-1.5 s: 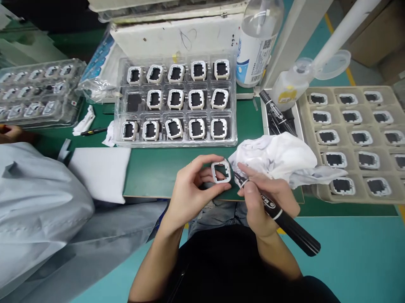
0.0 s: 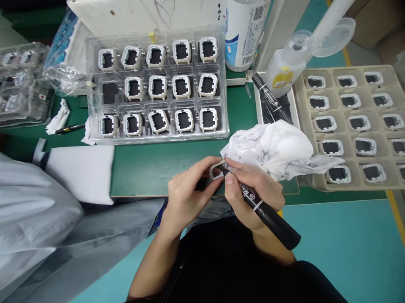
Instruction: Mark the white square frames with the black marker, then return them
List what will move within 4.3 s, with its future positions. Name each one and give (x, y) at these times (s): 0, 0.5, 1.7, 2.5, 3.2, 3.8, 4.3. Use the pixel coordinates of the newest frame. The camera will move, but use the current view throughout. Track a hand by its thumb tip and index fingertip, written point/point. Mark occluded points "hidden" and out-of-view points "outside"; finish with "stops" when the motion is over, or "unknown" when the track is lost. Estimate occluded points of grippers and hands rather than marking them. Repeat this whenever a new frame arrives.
black marker: (261, 208) (261, 210) (258, 211) stops

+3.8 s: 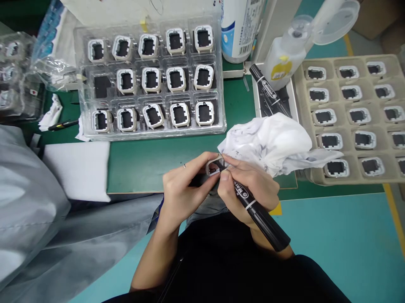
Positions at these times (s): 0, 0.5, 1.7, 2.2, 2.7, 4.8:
black marker: (254, 209) (253, 208) (261, 211) (263, 209) (280, 208) (275, 207)
white square frame: (215, 166) (215, 166) (214, 168) (214, 170) (92, 91) (96, 85)
white square frame: (126, 81) (126, 81) (126, 81) (126, 81) (126, 81) (212, 162)
left hand: (217, 171)/(218, 159) (218, 171)/(219, 158) (226, 182)/(218, 154) (226, 179)/(218, 155) (123, 103)/(94, 79) (226, 176)/(215, 149)
right hand: (224, 169)/(221, 178) (223, 171)/(220, 178) (226, 175)/(226, 178) (231, 176)/(231, 180) (245, 175)/(251, 178) (237, 176)/(241, 176)

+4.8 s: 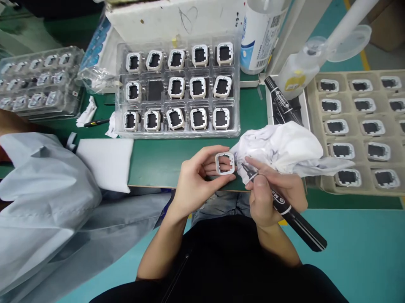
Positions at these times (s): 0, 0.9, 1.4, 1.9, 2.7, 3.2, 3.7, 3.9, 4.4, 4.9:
black marker: (285, 208) (273, 202) (273, 202) (266, 204) (262, 203) (262, 204) (266, 203) (267, 202) (264, 199) (270, 203)
left hand: (238, 177)/(229, 152) (234, 173)/(234, 158) (232, 171)/(235, 157) (232, 172)/(235, 158) (232, 172)/(233, 159) (232, 173)/(234, 159) (236, 173)/(233, 158) (243, 178)/(232, 158) (243, 178)/(233, 159) (244, 182)/(232, 157)
right hand: (249, 178)/(253, 178) (239, 172)/(241, 174) (240, 171)/(242, 175) (236, 171)/(234, 174) (236, 169)/(234, 175) (236, 169)/(234, 173) (236, 170)/(237, 175) (239, 170)/(238, 175) (237, 168)/(236, 174) (240, 170)/(240, 174)

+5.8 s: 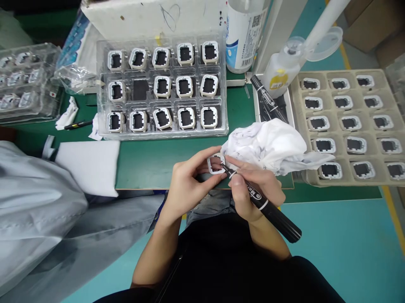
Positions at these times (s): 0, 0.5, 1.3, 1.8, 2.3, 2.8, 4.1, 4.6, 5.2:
black marker: (263, 204) (268, 203) (275, 203) (275, 205) (274, 206) hidden (263, 199) (282, 204) (294, 195)
white cloth: (269, 146) (269, 146) (269, 146) (269, 146) (269, 146) (269, 146) (263, 149) (263, 155) (263, 153)
white square frame: (216, 163) (217, 164) (178, 152) (178, 155) (187, 157) (213, 169) (230, 183) (235, 198) (233, 189)
left hand: (226, 175)/(222, 149) (231, 175)/(220, 150) (205, 175)/(183, 126) (205, 177)/(184, 128) (207, 173)/(196, 138) (226, 183)/(221, 156) (240, 208)/(239, 167) (241, 219)/(248, 185) (241, 213)/(247, 178)
right hand: (233, 174)/(234, 177) (236, 175)/(242, 174) (245, 176)/(247, 176) (246, 175)/(249, 178) (245, 177)/(251, 177) unknown

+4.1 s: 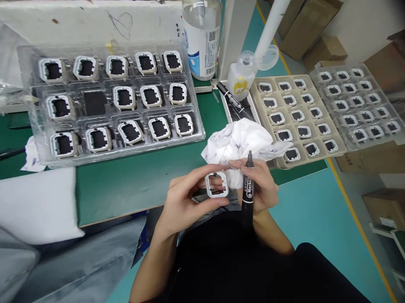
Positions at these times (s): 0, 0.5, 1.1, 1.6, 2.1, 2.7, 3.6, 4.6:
black marker: (248, 190) (263, 190) (271, 180) (255, 189) (280, 179) (267, 175) (248, 186) hidden
white square frame: (216, 183) (224, 196) (220, 188) (213, 185) (223, 187) (216, 174) stops
left hand: (230, 204)/(222, 167) (233, 214)/(233, 181) (232, 208)/(231, 175) (230, 205)/(220, 168) (234, 205)/(233, 175) (229, 189)/(220, 161) (216, 177)/(221, 160) (228, 191)/(219, 159)
right hand: (237, 181)/(242, 168) (251, 180)/(267, 169) (247, 169)/(271, 158) (238, 179)/(251, 172) (254, 164)/(271, 159) (233, 160)/(257, 156) (215, 172)/(230, 164) unknown

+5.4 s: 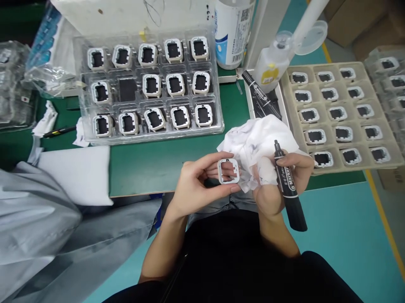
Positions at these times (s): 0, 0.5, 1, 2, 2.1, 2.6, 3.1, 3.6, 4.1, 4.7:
black marker: hidden (286, 185) (275, 181) (282, 184) (283, 184) (257, 202) (253, 202) (251, 190) stops
white square frame: (228, 171) (230, 172) (113, 87) (118, 87) stops
white square frame: (151, 85) (151, 85) (151, 85) (155, 98) (184, 140) (214, 158) stops
left hand: (242, 194)/(236, 158) (244, 194)/(237, 160) (141, 97)/(118, 80) (170, 103)/(162, 117) (199, 144)/(181, 142) (225, 170)/(210, 148) (222, 170)/(211, 151) (223, 171)/(211, 152) (218, 167)/(214, 153) (217, 167)/(216, 154)

